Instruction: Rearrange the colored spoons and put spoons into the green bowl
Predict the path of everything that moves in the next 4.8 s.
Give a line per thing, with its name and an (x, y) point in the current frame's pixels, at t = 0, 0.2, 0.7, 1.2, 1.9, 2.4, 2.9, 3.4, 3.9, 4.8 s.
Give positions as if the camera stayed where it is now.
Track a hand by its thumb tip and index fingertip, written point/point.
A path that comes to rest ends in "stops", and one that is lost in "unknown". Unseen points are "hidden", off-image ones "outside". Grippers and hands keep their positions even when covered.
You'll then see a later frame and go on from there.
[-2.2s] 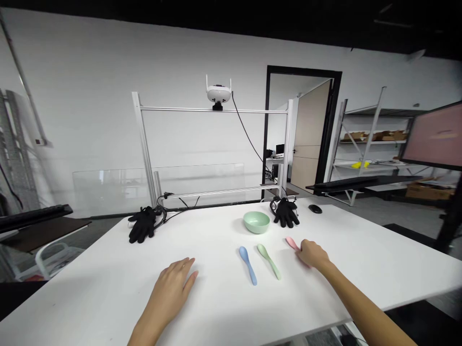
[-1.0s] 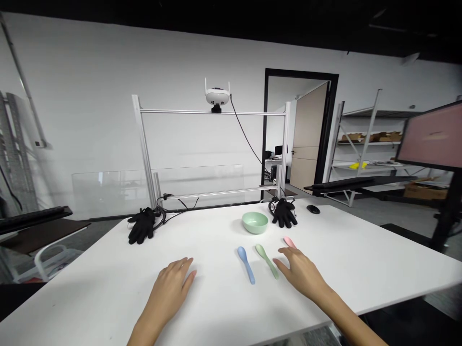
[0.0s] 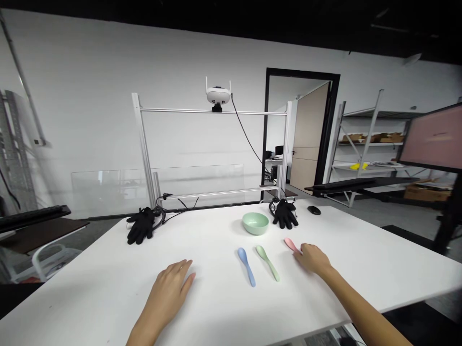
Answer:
pink plastic spoon: (295, 250) (296, 250) (276, 222) (260, 222) (257, 226) stops
right hand: (297, 250)/(303, 258) (301, 251)/(303, 258) (280, 225)/(282, 229) (254, 221)/(265, 219) (255, 227)/(262, 221) (259, 223)/(264, 224) (268, 239)/(270, 236) (274, 251)/(275, 247) (263, 227)/(265, 226) (257, 225)/(263, 222)

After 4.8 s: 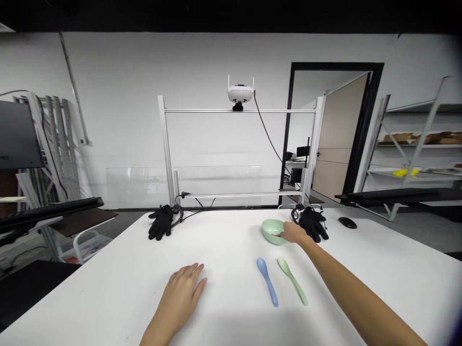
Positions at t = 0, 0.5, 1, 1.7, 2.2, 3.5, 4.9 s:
pink plastic spoon: (279, 235) (298, 232) (314, 265) (313, 272) (312, 271) (312, 271) (280, 277)
right hand: (278, 234)/(285, 231) (302, 233)/(306, 242) (321, 269)/(327, 283) (320, 279)/(325, 291) (321, 277)/(326, 288) (315, 272)/(319, 280) (275, 262)/(280, 276)

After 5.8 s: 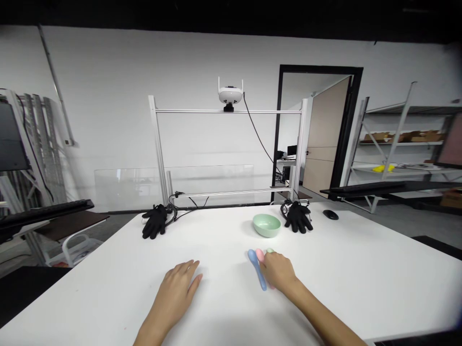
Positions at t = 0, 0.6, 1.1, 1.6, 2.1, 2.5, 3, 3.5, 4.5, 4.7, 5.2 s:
blue plastic spoon: (257, 269) (255, 263) (264, 253) (294, 252) (302, 257) stops
right hand: (265, 259)/(264, 262) (262, 267)/(257, 262) (268, 255)/(271, 262) (300, 254)/(302, 260) (309, 260)/(309, 265) (309, 262)/(310, 266) (307, 260)/(311, 266) (299, 259)/(298, 250) (266, 261)/(274, 275) (267, 267)/(271, 272) (270, 258)/(271, 263)

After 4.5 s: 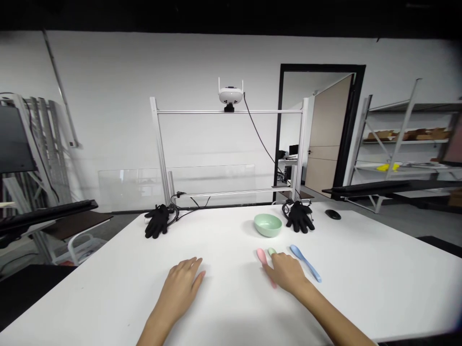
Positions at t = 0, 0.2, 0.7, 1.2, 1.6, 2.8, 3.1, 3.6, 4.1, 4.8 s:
pink plastic spoon: (266, 266) (263, 264) (261, 251) (269, 218) (267, 223) (268, 227) stops
right hand: (267, 261)/(274, 274) (267, 267)/(271, 272) (270, 258)/(271, 262) (272, 219)/(277, 221) (264, 221)/(274, 221) (266, 227)/(273, 222) (270, 229)/(274, 223) (269, 222)/(276, 222) (278, 228)/(281, 225) (287, 260)/(287, 250)

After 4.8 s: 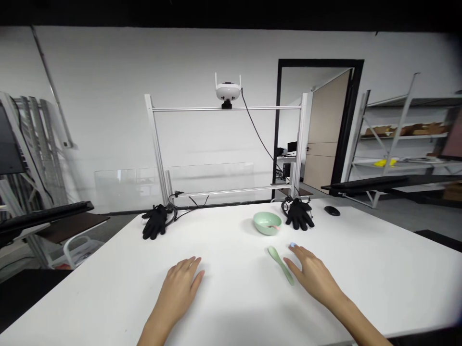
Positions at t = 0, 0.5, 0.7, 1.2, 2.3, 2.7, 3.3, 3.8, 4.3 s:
pink plastic spoon: (273, 227) (273, 227) (273, 227) (269, 226) (262, 257) (261, 262) (262, 266) stops
right hand: (288, 259)/(288, 248) (274, 219)/(278, 222) (271, 221)/(277, 225) (268, 229)/(273, 221) (270, 261)/(270, 266) (270, 267)/(267, 270) (264, 266)/(268, 272) (277, 241)/(278, 234) (280, 249)/(280, 237)

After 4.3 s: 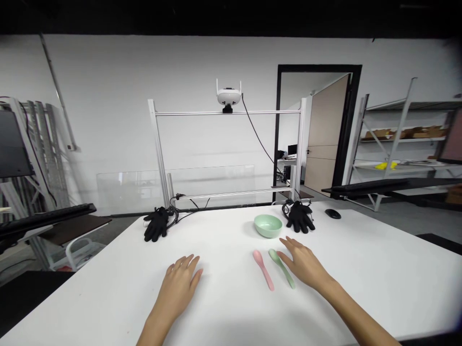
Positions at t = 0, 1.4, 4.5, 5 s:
right hand: (280, 251)/(281, 239) (277, 253)/(276, 248) unknown

